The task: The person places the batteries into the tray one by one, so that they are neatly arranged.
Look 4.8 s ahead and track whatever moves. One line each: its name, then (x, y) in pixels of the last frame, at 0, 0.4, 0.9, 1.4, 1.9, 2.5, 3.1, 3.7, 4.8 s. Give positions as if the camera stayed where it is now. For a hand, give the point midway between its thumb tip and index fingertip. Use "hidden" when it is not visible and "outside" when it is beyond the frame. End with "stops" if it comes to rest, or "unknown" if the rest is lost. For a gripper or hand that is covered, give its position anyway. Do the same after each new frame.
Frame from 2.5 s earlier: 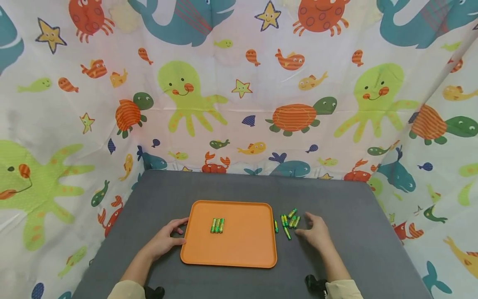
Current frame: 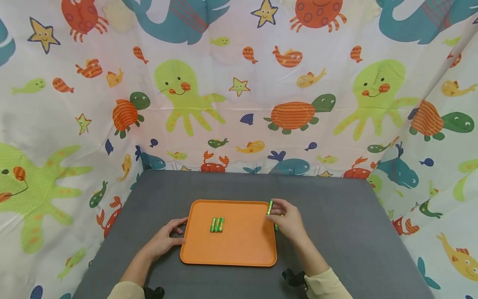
green and gold battery: (270, 208) (256, 209) (242, 211) (229, 219) (225, 222) stops
right hand: (270, 207) (256, 208) (244, 209) (231, 218) (226, 222) (228, 223) (255, 205) (289, 207) (293, 219)

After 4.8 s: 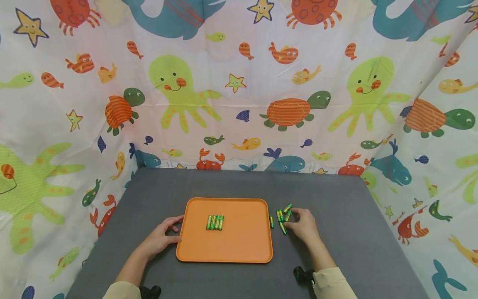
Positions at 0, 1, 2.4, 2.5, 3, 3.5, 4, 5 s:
green and gold battery: (288, 216) (285, 204) (246, 206) (244, 207) (236, 211) (228, 218) (225, 220) (226, 222)
right hand: (289, 216) (285, 201) (246, 204) (244, 205) (237, 209) (230, 217) (228, 219) (233, 214)

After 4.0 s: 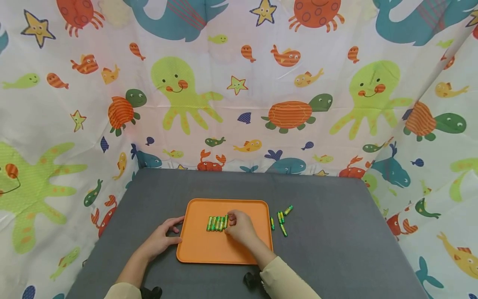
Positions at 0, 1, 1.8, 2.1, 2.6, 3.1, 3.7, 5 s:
green and gold battery: (288, 210) (288, 210) (288, 210) (288, 210) (288, 210) (289, 210) (292, 210) (246, 214)
right hand: (228, 221) (234, 216) (271, 198) (284, 200) (290, 205) (290, 208) (292, 209) (247, 212)

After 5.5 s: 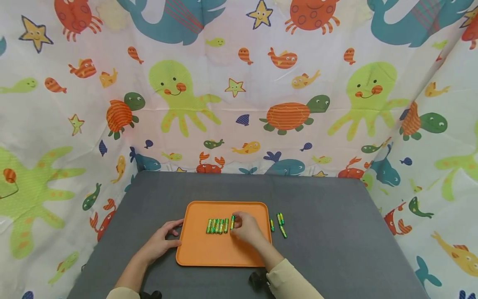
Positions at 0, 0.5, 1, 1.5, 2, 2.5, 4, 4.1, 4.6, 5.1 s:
green and gold battery: (282, 218) (282, 218) (282, 218) (282, 218) (282, 218) (282, 218) (278, 211) (275, 211) (253, 215) (238, 221)
right hand: (234, 221) (232, 223) (239, 219) (266, 210) (284, 213) (283, 217) (279, 210) (275, 210) (254, 213) (240, 220)

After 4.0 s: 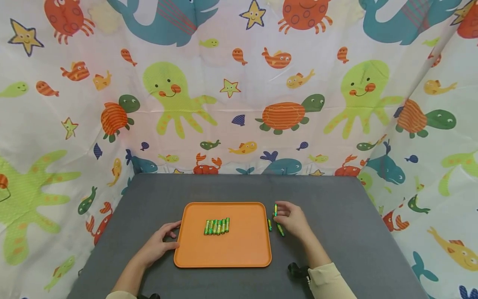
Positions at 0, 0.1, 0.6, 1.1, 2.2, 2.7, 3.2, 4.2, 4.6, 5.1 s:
green and gold battery: (276, 210) (272, 211) (250, 215) (236, 221) stops
green and gold battery: (276, 219) (276, 219) (276, 219) (276, 219) hidden (277, 216) (282, 215) (282, 215) (279, 210) (262, 209)
right hand: (276, 209) (272, 209) (252, 214) (237, 220) (257, 209) (277, 210) (282, 211) (282, 214) (279, 209) (262, 207)

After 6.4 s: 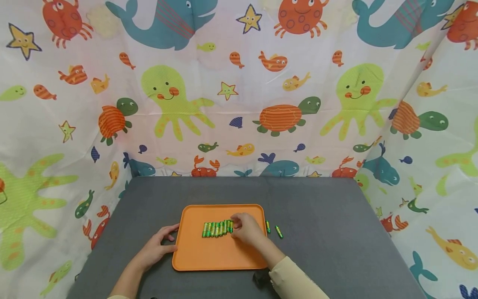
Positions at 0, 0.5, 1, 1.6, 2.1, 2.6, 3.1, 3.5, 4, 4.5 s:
green and gold battery: (279, 232) (279, 232) (279, 232) (279, 232) (280, 227) (266, 217) (249, 216) (240, 221) (234, 225) (234, 226)
right hand: (233, 224) (251, 215) (273, 220) (278, 231) (279, 226) (266, 217) (249, 215) (240, 219) (237, 223) (248, 214)

